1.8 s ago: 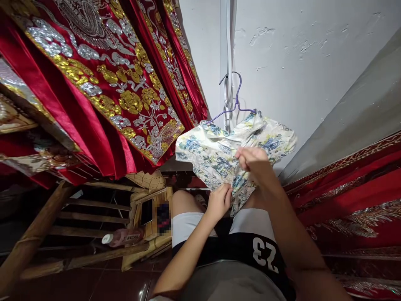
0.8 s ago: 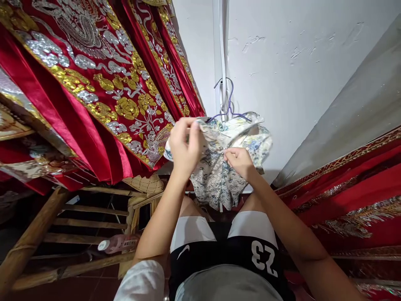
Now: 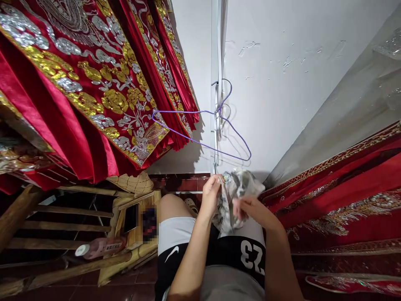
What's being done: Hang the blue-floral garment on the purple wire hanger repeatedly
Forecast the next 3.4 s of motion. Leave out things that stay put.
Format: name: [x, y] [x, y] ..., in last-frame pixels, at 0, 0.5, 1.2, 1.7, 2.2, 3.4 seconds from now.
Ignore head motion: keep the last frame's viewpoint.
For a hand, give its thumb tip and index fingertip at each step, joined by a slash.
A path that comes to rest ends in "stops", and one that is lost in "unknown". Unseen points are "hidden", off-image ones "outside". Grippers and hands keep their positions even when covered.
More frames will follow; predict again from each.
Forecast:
blue-floral garment: [235, 194] [220, 196] [229, 191] [205, 186] [207, 193] [213, 178]
purple wire hanger: [210, 130] [210, 130] [210, 130] [210, 130] [210, 130] [242, 133]
left hand: [221, 179]/[224, 184] [250, 214]/[255, 217] [213, 209]/[202, 215] [194, 193]/[195, 185] [197, 194]/[187, 203] [194, 135]/[203, 130]
right hand: [231, 199]/[233, 216] [225, 196]/[230, 202] [232, 172]/[222, 171] [222, 153]/[220, 137] [234, 160]/[231, 141] [247, 167]/[240, 161]

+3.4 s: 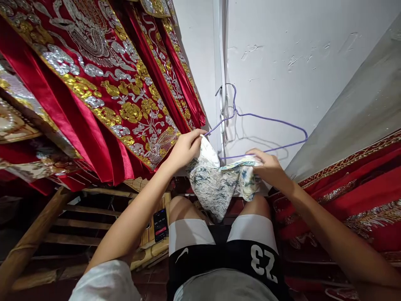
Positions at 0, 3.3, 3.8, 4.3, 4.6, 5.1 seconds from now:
blue-floral garment: [219, 180] [195, 164] [214, 174] [218, 165] stops
purple wire hanger: [247, 134] hidden hidden [222, 125] stops
right hand: [253, 168]/[247, 163] [249, 197]/[238, 192] [243, 193]/[236, 194] [234, 187]/[232, 196] [228, 191]/[231, 204] [229, 175]/[232, 180]

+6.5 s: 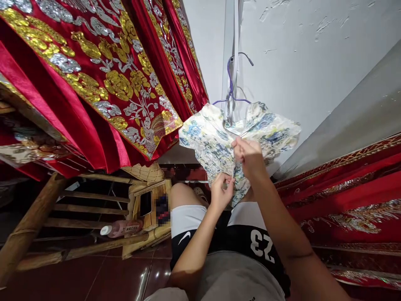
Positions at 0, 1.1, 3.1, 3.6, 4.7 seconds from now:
blue-floral garment: [233, 145] [231, 144] [242, 194] [243, 186] [227, 170]
left hand: [233, 178]/[231, 183] [196, 98]/[197, 106] [248, 185]/[249, 189] [225, 194]/[224, 197] [180, 151]/[179, 158]
right hand: [233, 135]/[233, 147] [231, 144]/[232, 153] unknown

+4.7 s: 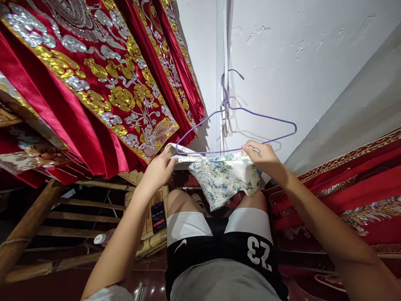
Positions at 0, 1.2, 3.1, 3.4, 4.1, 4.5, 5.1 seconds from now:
blue-floral garment: [222, 176] [238, 158] [238, 158] [216, 159] [216, 161] [215, 160] [229, 156]
purple wire hanger: [232, 128] [222, 115] [255, 111] [221, 117] [231, 118] stops
left hand: [177, 157]/[177, 164] [187, 126]/[188, 125] [189, 152]/[212, 152] [195, 180]/[195, 172] [221, 195]/[219, 184] [214, 193]/[206, 181] [223, 191]/[225, 188]
right hand: [243, 149]/[247, 157] [280, 129]/[282, 127] [310, 132]/[302, 138] [286, 131]/[280, 137] [230, 184]/[234, 196] [229, 189]/[232, 203] [229, 164]/[226, 172]

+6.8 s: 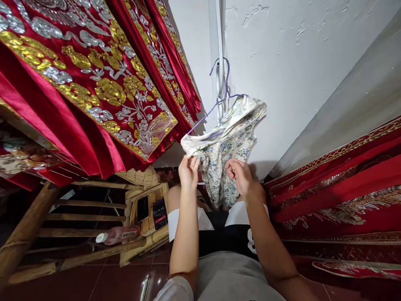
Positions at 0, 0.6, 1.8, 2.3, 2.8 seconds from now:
blue-floral garment: [226, 149] [247, 136] [228, 191] [221, 173] [214, 165]
right hand: [230, 160]/[228, 168] [222, 159]/[217, 145] [222, 162]/[222, 169] [234, 140]/[232, 132] [238, 141]/[239, 141]

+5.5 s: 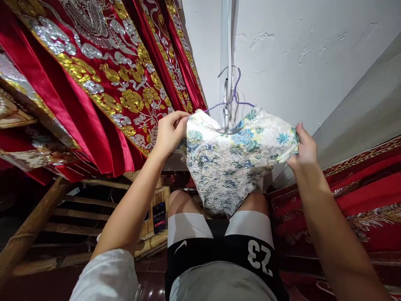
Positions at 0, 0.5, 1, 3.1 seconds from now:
blue-floral garment: [233, 159] [243, 152] [235, 184] [214, 157]
purple wire hanger: [232, 110] [235, 100] [213, 136] hidden
left hand: [187, 120]/[192, 120] [198, 115]/[192, 124] [216, 125]/[213, 143] unknown
right hand: [300, 121]/[284, 126] [310, 107]/[296, 109] [294, 213]/[258, 187] [244, 188]/[239, 183]

